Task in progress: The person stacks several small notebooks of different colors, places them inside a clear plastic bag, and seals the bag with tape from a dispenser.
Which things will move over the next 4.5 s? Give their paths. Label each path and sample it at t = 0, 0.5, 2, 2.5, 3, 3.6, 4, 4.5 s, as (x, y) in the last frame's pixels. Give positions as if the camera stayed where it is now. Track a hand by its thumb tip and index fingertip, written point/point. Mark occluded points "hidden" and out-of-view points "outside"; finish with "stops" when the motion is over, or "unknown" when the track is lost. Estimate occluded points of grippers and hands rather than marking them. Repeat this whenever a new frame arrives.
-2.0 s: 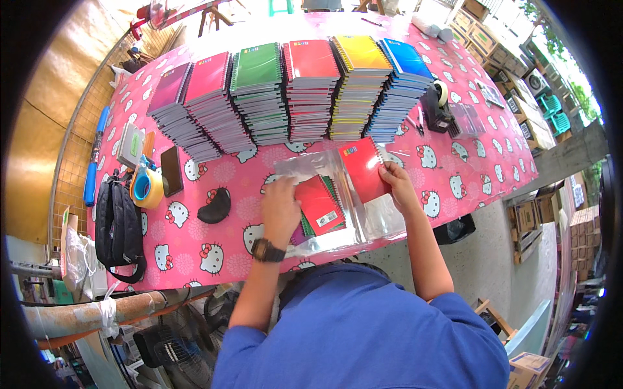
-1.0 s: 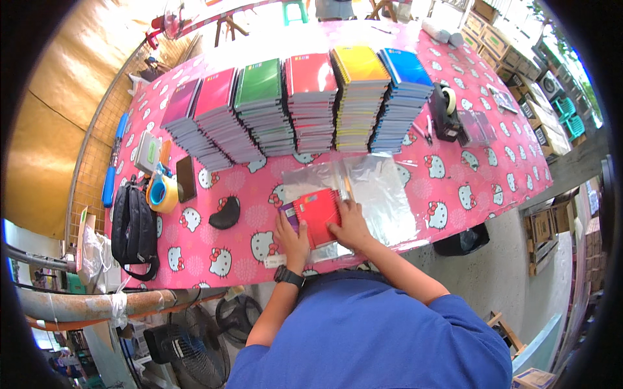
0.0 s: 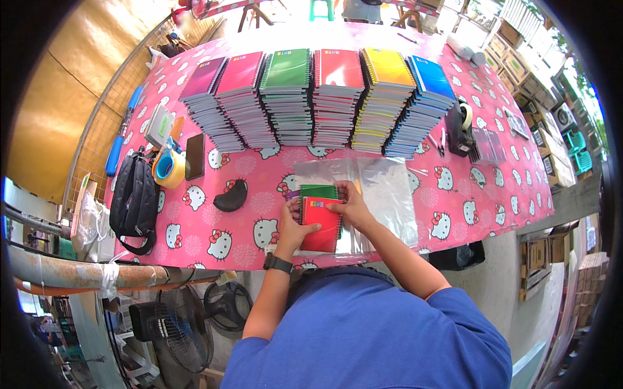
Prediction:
red spiral notebook: (320, 225) (321, 223) (337, 221) (338, 218) (330, 205) hidden hidden hidden
green spiral notebook: (318, 193) (308, 193) (308, 192) (304, 191) (303, 192) hidden hidden hidden
yellow spiral notebook: (388, 67) (388, 61) (316, 224) (315, 222) (307, 207) hidden hidden hidden
blue spiral notebook: (431, 77) (431, 77) (431, 76) (453, 79) (314, 244) (363, 220) (359, 216) (350, 202)
left hand: (320, 225)/(298, 203) (310, 208)/(289, 192) (305, 220)/(284, 205) (307, 223)/(285, 207) (307, 222)/(292, 206) (355, 228)/(347, 191) (359, 224)/(343, 193) (348, 197)/(329, 196)
right hand: (326, 206)/(332, 185) (375, 88)/(368, 68) (418, 82)/(440, 75) (470, 87)/(469, 71) (318, 226)/(334, 207) (366, 229)/(373, 192) (368, 224)/(368, 189) (390, 178)/(394, 170)

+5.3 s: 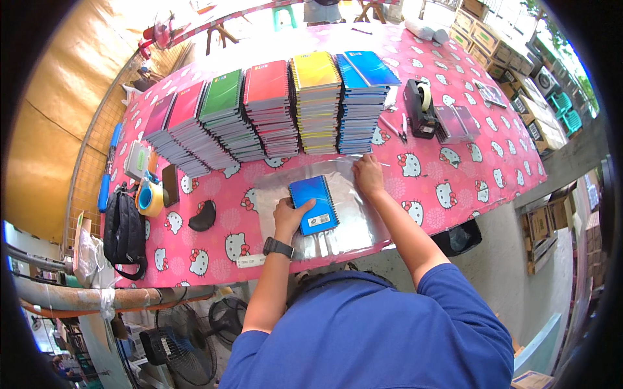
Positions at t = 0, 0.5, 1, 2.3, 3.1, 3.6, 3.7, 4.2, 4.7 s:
clear plastic bag: (350, 204) (356, 205) (343, 196) (327, 212) (332, 208) (326, 208) stops
left hand: (308, 202)/(291, 200) (300, 194)/(285, 188) (352, 172)/(332, 154) (314, 178)/(311, 179) (313, 171)/(308, 173) (317, 208)/(292, 195) (317, 207)/(296, 195) (315, 209)/(296, 199) (304, 212)/(302, 203)
right hand: (353, 167)/(355, 163) (363, 175)/(368, 170) (339, 192)/(342, 193) (327, 201)/(337, 179) (339, 216)/(343, 206) (335, 229)/(334, 223) (338, 206)/(338, 198) (331, 205)/(342, 186) (333, 212)/(346, 191)

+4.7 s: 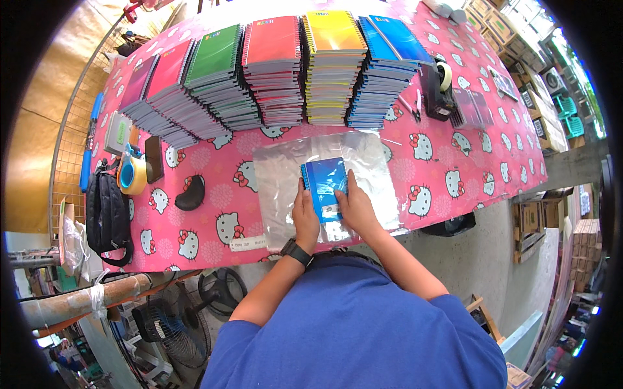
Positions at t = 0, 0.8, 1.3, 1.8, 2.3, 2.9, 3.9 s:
left hand: (305, 190)/(303, 178) (309, 192)/(307, 184) (293, 196)/(286, 183) (330, 211)/(324, 190) (327, 203)/(317, 177) (343, 208)/(342, 174) (343, 210)/(339, 173)
right hand: (337, 191)/(353, 168) (341, 200)/(338, 168) (339, 201)/(335, 171) (327, 189)/(330, 180) (338, 195)/(327, 181) (331, 226)/(344, 165) (434, 130)/(436, 126)

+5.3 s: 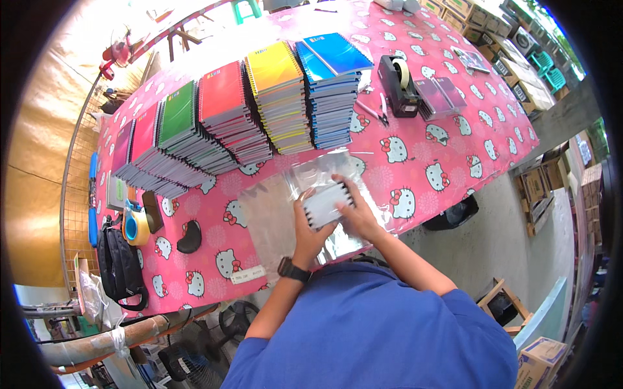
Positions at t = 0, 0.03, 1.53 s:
left hand: (337, 224)/(308, 191) (337, 224)/(308, 191) (292, 175)/(283, 157)
right hand: (337, 210)/(339, 178) (339, 208)/(339, 179) (365, 194)/(356, 171)

